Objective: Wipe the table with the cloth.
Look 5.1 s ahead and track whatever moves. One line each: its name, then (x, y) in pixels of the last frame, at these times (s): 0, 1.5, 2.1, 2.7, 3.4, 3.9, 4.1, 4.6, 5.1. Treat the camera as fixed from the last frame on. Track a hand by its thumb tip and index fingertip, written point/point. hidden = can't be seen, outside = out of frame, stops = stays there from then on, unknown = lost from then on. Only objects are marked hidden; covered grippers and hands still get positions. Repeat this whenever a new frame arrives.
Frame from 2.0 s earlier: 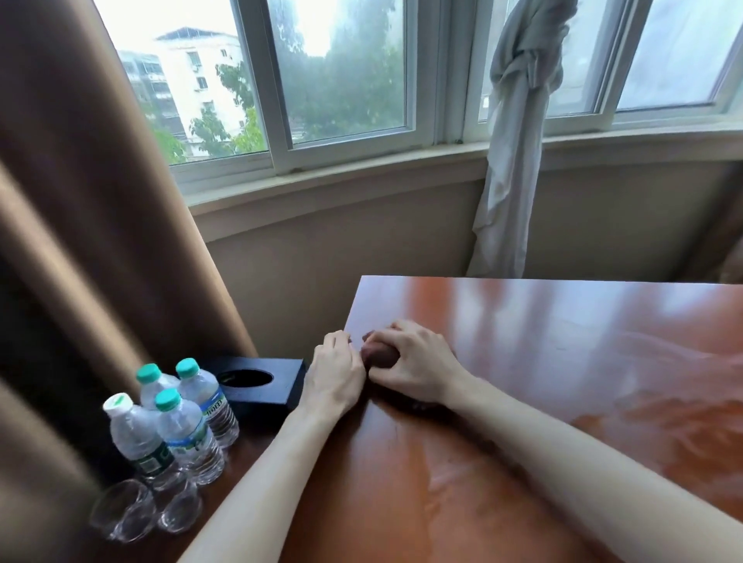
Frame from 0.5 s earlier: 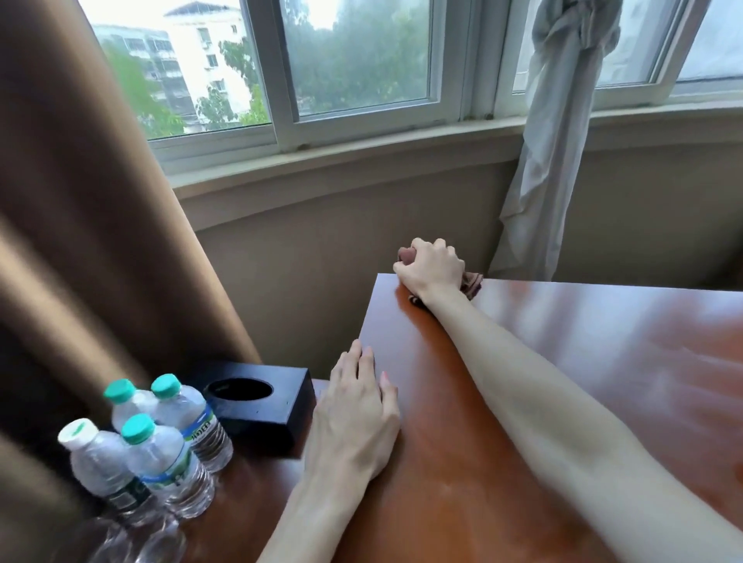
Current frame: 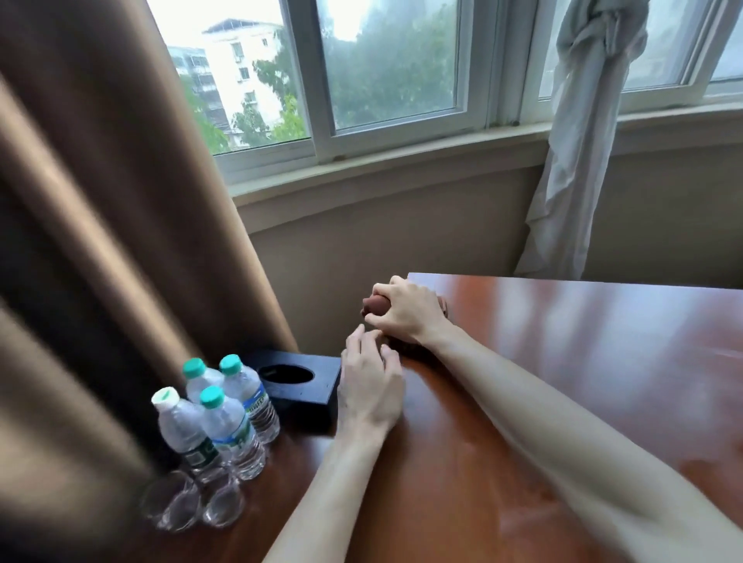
brown cloth: (380, 305) (375, 538) outside outside (463, 292) (462, 356) (478, 485) (476, 297) (458, 324)
left hand: (387, 346)/(385, 336) outside/(260, 562) outside outside (421, 398)/(416, 363) (421, 404)/(417, 368) (420, 405)/(418, 375) (413, 392)/(406, 360) (415, 399)/(409, 365)
right hand: (366, 313)/(380, 309) outside/(363, 527) outside outside (447, 302)/(455, 292) (447, 364)/(457, 357) (456, 493)/(473, 476) (468, 303)/(472, 303) (446, 337)/(452, 325)

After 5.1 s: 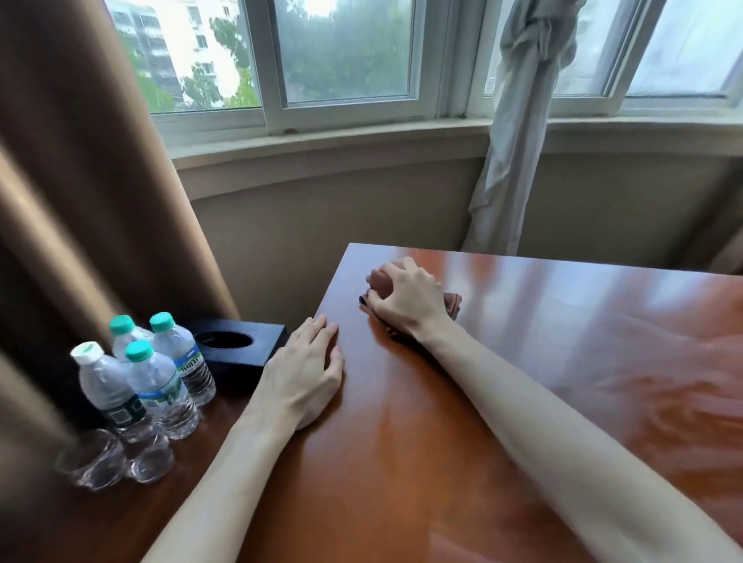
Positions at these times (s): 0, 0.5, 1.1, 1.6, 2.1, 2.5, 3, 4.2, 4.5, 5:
brown cloth: (383, 284) (382, 362) (365, 243) (339, 241) (277, 402) (291, 417) (391, 400) (289, 510) (306, 452) outside
left hand: (336, 345)/(336, 318) (340, 355)/(334, 334) (338, 340)/(325, 307) (336, 342)/(326, 307) (248, 359)/(253, 355) (158, 527)/(185, 518) (226, 514)/(242, 474) (218, 529)/(242, 474) (198, 533)/(214, 474) (121, 556)/(174, 490)
right hand: (371, 295)/(379, 286) (368, 374)/(378, 357) (356, 252)/(360, 244) (330, 251)/(336, 243) (251, 419)/(251, 387) (266, 444)/(277, 413) (371, 406)/(398, 391) (254, 534)/(272, 487) (274, 472)/(295, 434) outside

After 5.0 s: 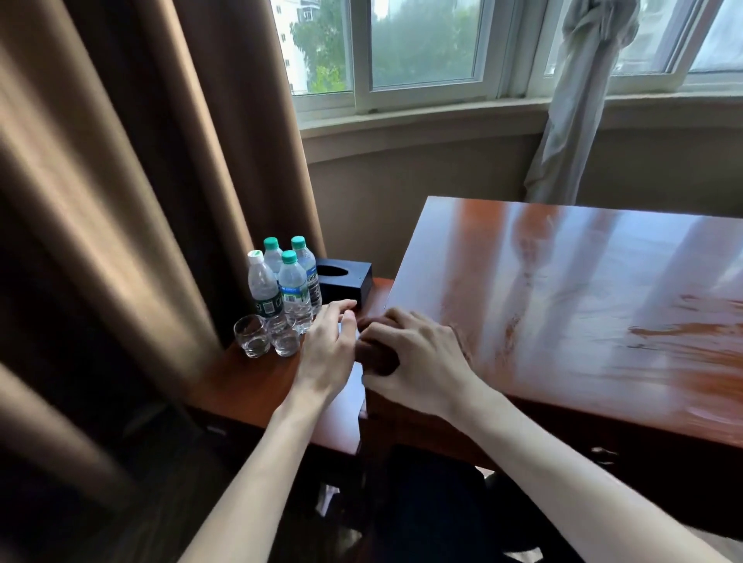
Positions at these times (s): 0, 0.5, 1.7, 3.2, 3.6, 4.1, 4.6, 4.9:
brown cloth: (380, 358) (355, 318) (433, 375) (478, 332) (476, 373) (481, 364) (489, 299) (489, 297)
left hand: (346, 312)/(356, 301) (305, 312)/(320, 308) (379, 379)/(387, 333) (438, 366)/(433, 322) (434, 388)/(437, 330) (440, 394)/(438, 333) (444, 376)/(437, 331) (445, 282)/(440, 278)
right hand: (368, 369)/(366, 348) (342, 332)/(345, 311) (420, 394)/(419, 386) (458, 334)/(464, 322) (453, 382)/(456, 377) (461, 362)/(468, 355) (474, 305)/(482, 300) (477, 304)/(476, 290)

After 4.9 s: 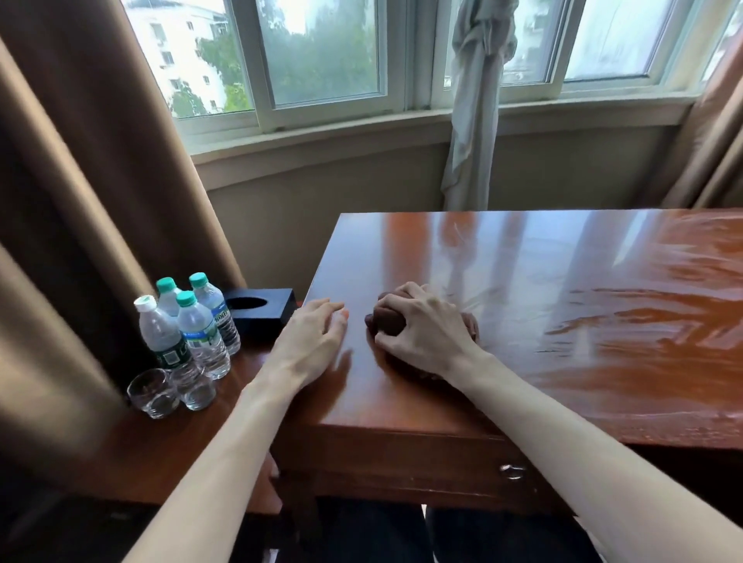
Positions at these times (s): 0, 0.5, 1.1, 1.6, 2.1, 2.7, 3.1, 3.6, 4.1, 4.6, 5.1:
brown cloth: (390, 322) (404, 217) (394, 274) (412, 227) (405, 223) (408, 255) (408, 201) (383, 288) (401, 204) (401, 256) (382, 201)
left hand: (344, 312)/(343, 305) (355, 256)/(351, 245) (356, 260)/(351, 251) (353, 260)/(351, 248) (353, 258)/(351, 244) (354, 259)/(351, 248) (353, 255)/(349, 243) (355, 259)/(352, 246) (353, 260)/(349, 245) (353, 259)/(351, 246) (352, 257)/(350, 240)
right hand: (377, 333)/(378, 316) (394, 222)/(400, 221) (378, 279)/(380, 275) (399, 234)/(403, 231) (396, 228)/(404, 227) (396, 262)/(396, 253) (403, 206)/(409, 206) (374, 296)/(371, 288) (396, 209)/(403, 208) (390, 262)/(390, 252) (376, 207)/(381, 207)

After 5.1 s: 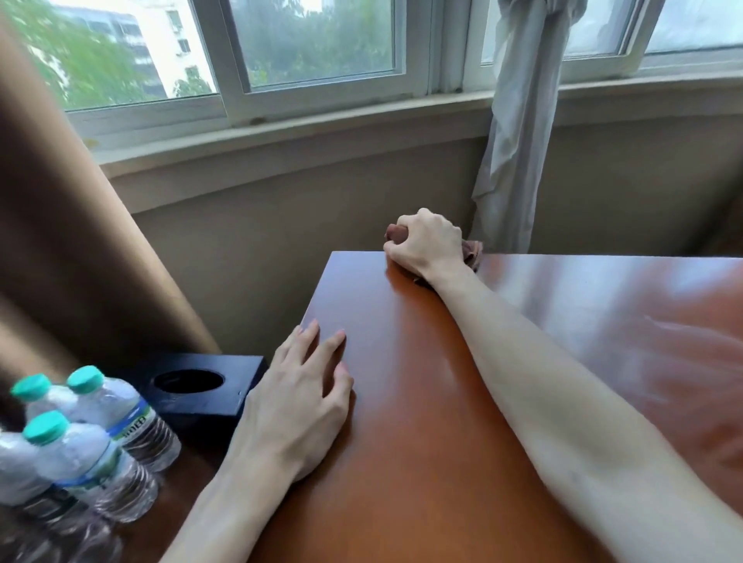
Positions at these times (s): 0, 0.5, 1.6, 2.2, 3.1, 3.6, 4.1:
brown cloth: (399, 234) (317, 284) outside hidden outside (484, 347) (489, 243)
left hand: (342, 361)/(342, 320) (306, 355)/(288, 315) outside unknown
right hand: (390, 244)/(398, 243) (306, 298)/(319, 292) outside unknown

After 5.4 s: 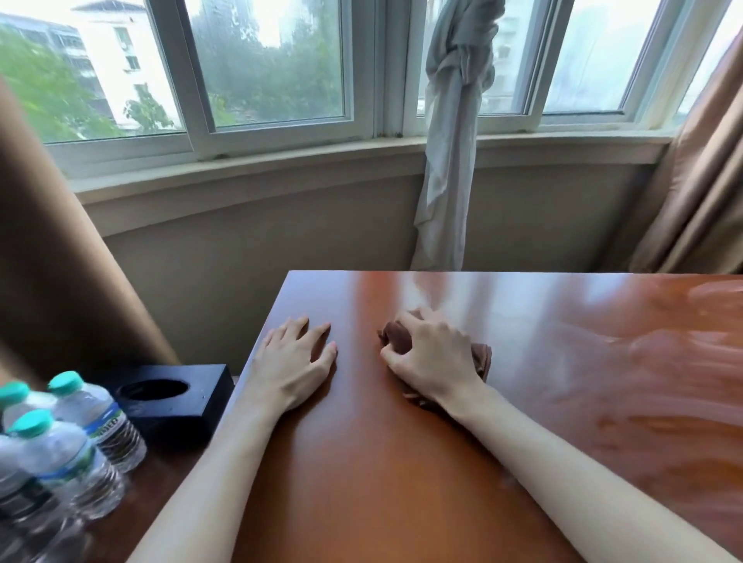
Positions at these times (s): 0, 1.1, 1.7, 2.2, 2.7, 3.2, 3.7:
brown cloth: (399, 338) (404, 332) (414, 271) (397, 350) (417, 301) (392, 332) (428, 284)
right hand: (387, 348)/(399, 339) (393, 339)/(405, 328) (401, 280)/(412, 278) (385, 361)/(394, 351) (403, 310)/(413, 304) (377, 342)/(388, 332) (415, 294)/(427, 291)

